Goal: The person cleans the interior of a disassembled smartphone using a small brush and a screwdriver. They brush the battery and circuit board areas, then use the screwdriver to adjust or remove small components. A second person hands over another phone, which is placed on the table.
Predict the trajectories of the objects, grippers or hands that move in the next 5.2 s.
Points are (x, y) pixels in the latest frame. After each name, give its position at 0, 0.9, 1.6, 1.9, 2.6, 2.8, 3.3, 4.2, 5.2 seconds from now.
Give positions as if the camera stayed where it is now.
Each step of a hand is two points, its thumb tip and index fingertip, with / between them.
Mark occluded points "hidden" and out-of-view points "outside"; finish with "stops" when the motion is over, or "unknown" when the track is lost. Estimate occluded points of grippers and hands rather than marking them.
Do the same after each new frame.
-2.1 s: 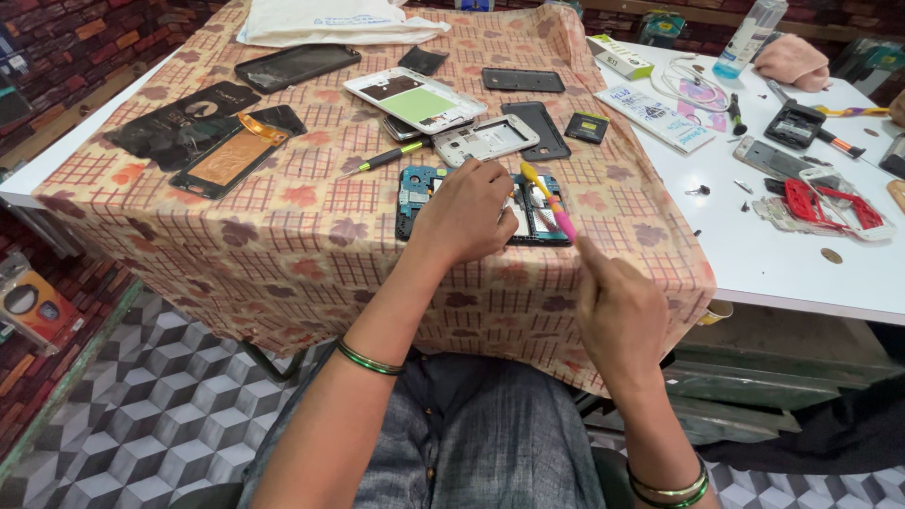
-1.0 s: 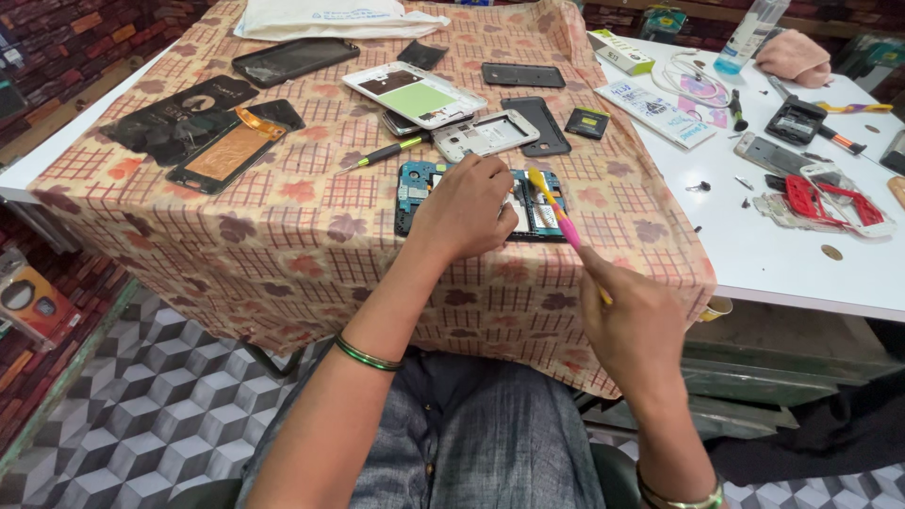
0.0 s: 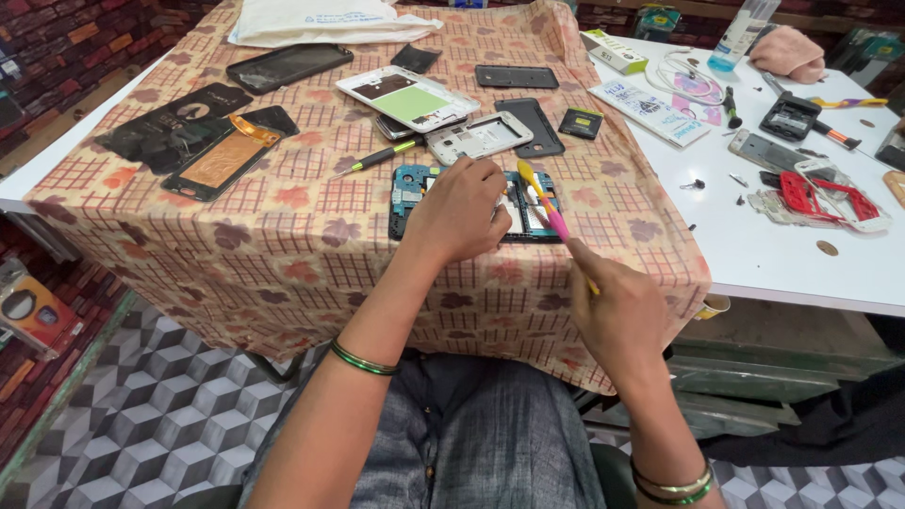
yellow and pink toothbrush: (557, 222) (557, 221) (576, 229) (571, 226) (599, 228) (607, 237) (603, 248) (611, 283) (618, 208)
left hand: (501, 210)/(495, 194) (502, 210)/(494, 193) (501, 209)/(495, 194) (500, 209)/(494, 194) (501, 209)/(495, 193) (501, 209)/(494, 194) (501, 210)/(493, 195) (500, 209)/(494, 194) (525, 232)/(513, 184)
right hand: (574, 264)/(568, 233) (574, 264)/(571, 234) (592, 267)/(593, 239) (588, 266)/(586, 238) (617, 260)/(618, 235) (631, 268)/(633, 247) (630, 284)/(630, 257) (638, 336)/(636, 299) (653, 251)/(657, 222)

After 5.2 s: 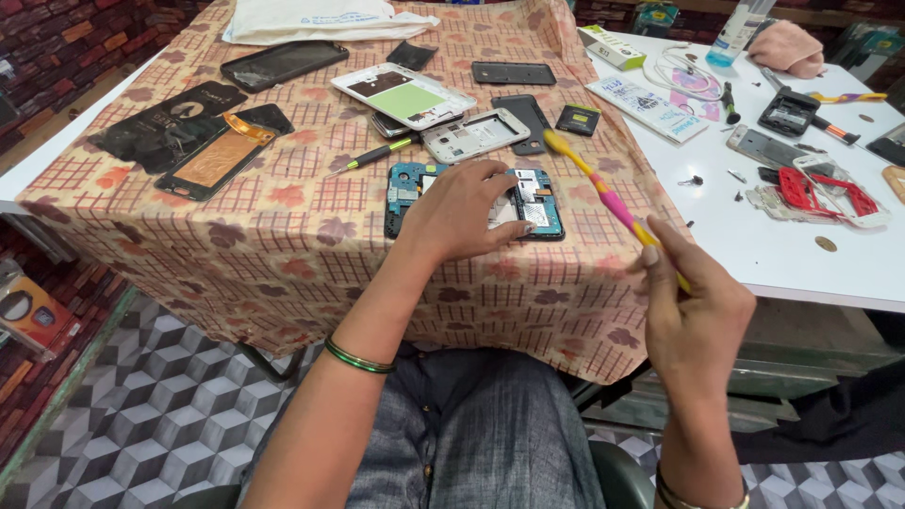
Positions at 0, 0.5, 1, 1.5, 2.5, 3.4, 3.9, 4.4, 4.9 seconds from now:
yellow and pink toothbrush: (615, 205) (593, 216) (585, 235) (614, 280) (628, 276) (621, 269) (643, 277) (631, 267) (614, 248)
left hand: (522, 229)/(510, 181) (524, 212)/(507, 134) (497, 184)/(502, 154) (514, 209)/(505, 178) (511, 212)/(501, 185) stops
right hand: (650, 248)/(654, 219) (623, 245)/(618, 239) (604, 260)/(601, 239) (642, 305)/(629, 277) (662, 308)/(646, 284) (648, 292)/(639, 270) (671, 304)/(663, 282) (655, 294)/(646, 269) (635, 274)/(622, 250)

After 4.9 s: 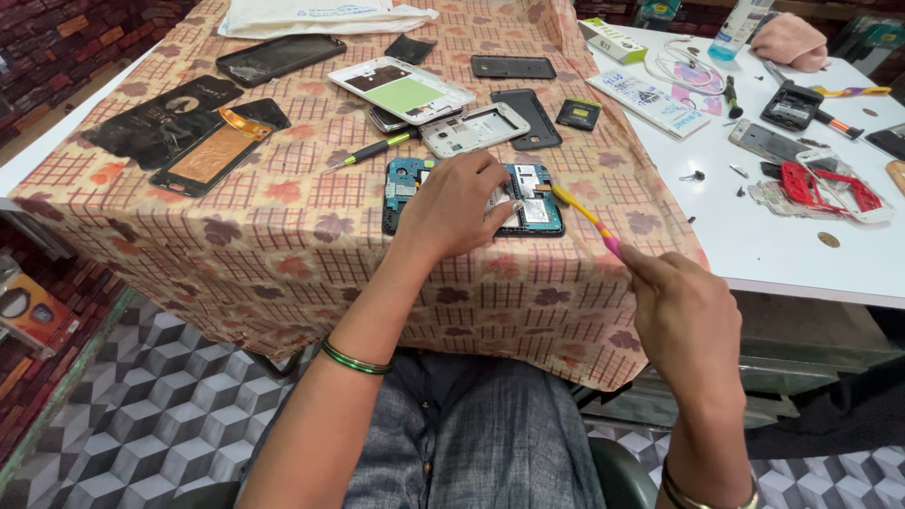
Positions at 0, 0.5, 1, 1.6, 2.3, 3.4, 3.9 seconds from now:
yellow and pink toothbrush: (612, 243) (606, 245) (642, 215) (580, 187) (569, 184) (573, 198) (573, 198)
black and green screwdriver: (379, 146) (379, 146) (379, 146) (377, 146) (576, 206) (605, 155) (604, 159)
left hand: (510, 207)/(500, 181) (509, 210)/(500, 182) (506, 204)/(500, 176) (356, 158)/(357, 139) (540, 206)/(559, 192) (507, 201)/(504, 191) (508, 202)/(505, 195)
right hand: (634, 270)/(621, 245) (627, 272)/(616, 248) (657, 247)/(654, 217) (603, 216)/(593, 192) (587, 207)/(588, 187) (617, 143)/(609, 146) (614, 144)/(606, 150)

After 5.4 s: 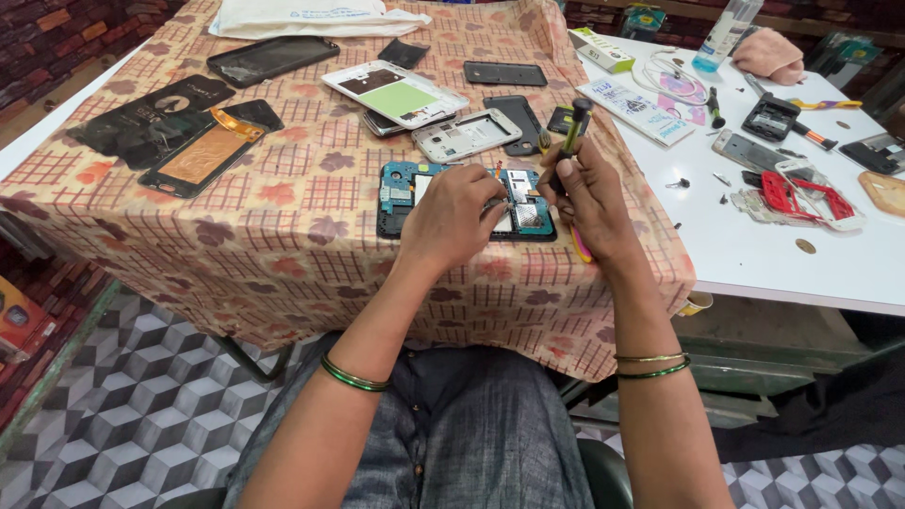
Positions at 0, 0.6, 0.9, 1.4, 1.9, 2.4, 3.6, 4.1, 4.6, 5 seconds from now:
black and green screwdriver: (566, 157) (572, 158) (572, 162) (578, 156) (589, 165) (586, 162) (571, 152) (571, 156) (563, 154) (571, 157)
left hand: (502, 208)/(497, 200) (501, 208)/(496, 200) (503, 208)/(496, 200) (502, 207)/(496, 198) (503, 207)/(496, 197) (503, 208)/(497, 197) (593, 144)/(579, 134) (587, 155)/(579, 134) (578, 159)/(582, 133) (587, 165)/(575, 142)
right hand: (561, 159)/(547, 163) (566, 164)/(554, 138) (562, 166)/(559, 144) (578, 161)/(562, 142) (585, 156)/(585, 152) (601, 144)/(573, 148) (567, 168)/(584, 150) (558, 181)/(576, 157) (562, 178)/(559, 168) (556, 187)/(561, 167)

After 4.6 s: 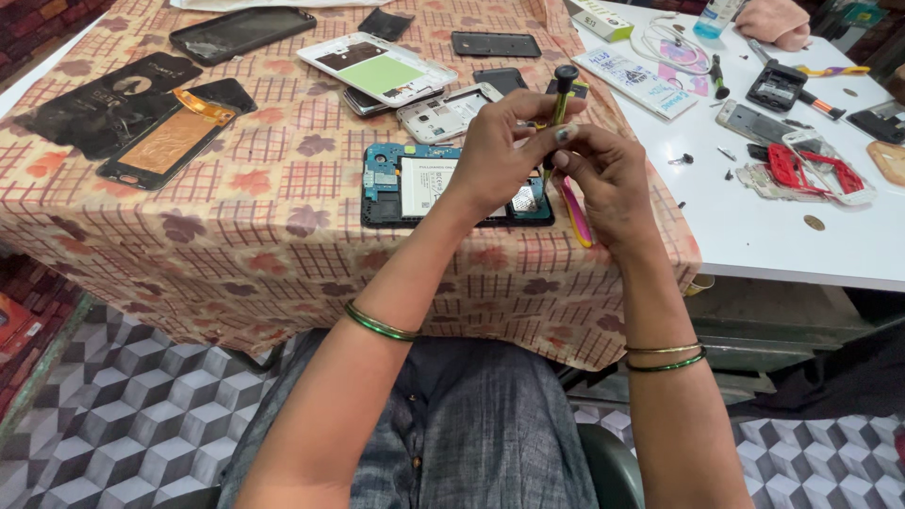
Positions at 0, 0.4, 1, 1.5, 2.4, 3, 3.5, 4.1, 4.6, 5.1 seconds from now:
black and green screwdriver: (554, 130) (563, 134) (561, 131) (626, 130) (578, 187) (572, 193) (625, 144) (588, 133) stops
left hand: (571, 135)/(575, 106) (581, 141)/(568, 117) (573, 140)/(556, 120) (509, 175)/(502, 160) (496, 180)/(489, 177) stops
right hand: (553, 156)/(550, 145) (547, 166)/(553, 144) (545, 161)/(552, 146) (585, 130)/(592, 125) (538, 195)/(549, 178) (539, 194)/(547, 173) (589, 145)/(583, 135) (570, 146)/(584, 127) stops

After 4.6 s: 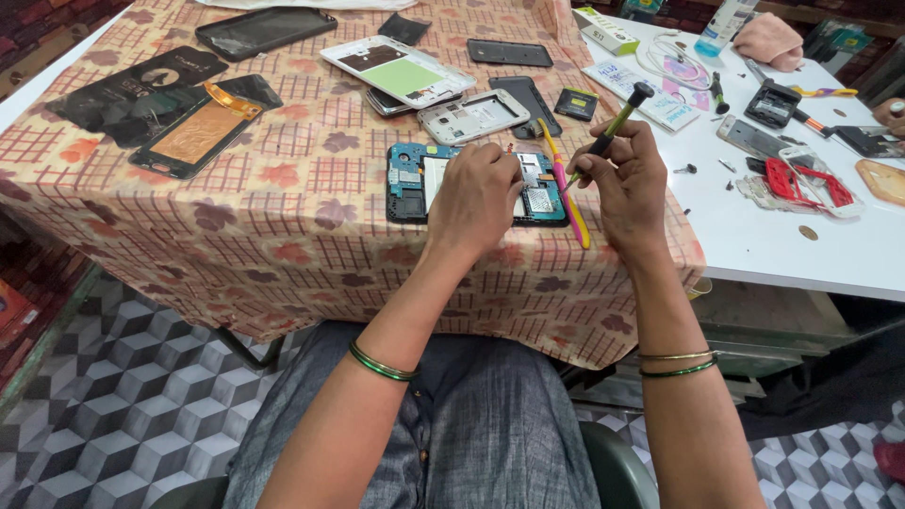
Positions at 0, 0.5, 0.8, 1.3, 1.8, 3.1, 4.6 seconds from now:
black and green screwdriver: (604, 141) (605, 141) (610, 141) (614, 128) (600, 125) (533, 127) (594, 129)
left hand: (519, 185)/(510, 181) (518, 186)/(511, 183) (518, 186)/(511, 183) (492, 170)/(508, 149) (431, 183)/(400, 133) (416, 229)/(383, 147) (430, 205)/(378, 139)
right hand: (584, 156)/(598, 136) (584, 154)/(600, 135) (588, 153)/(605, 134) (589, 134)/(609, 119) (578, 133)/(596, 116) (515, 130)/(525, 123) (576, 128)/(592, 120)

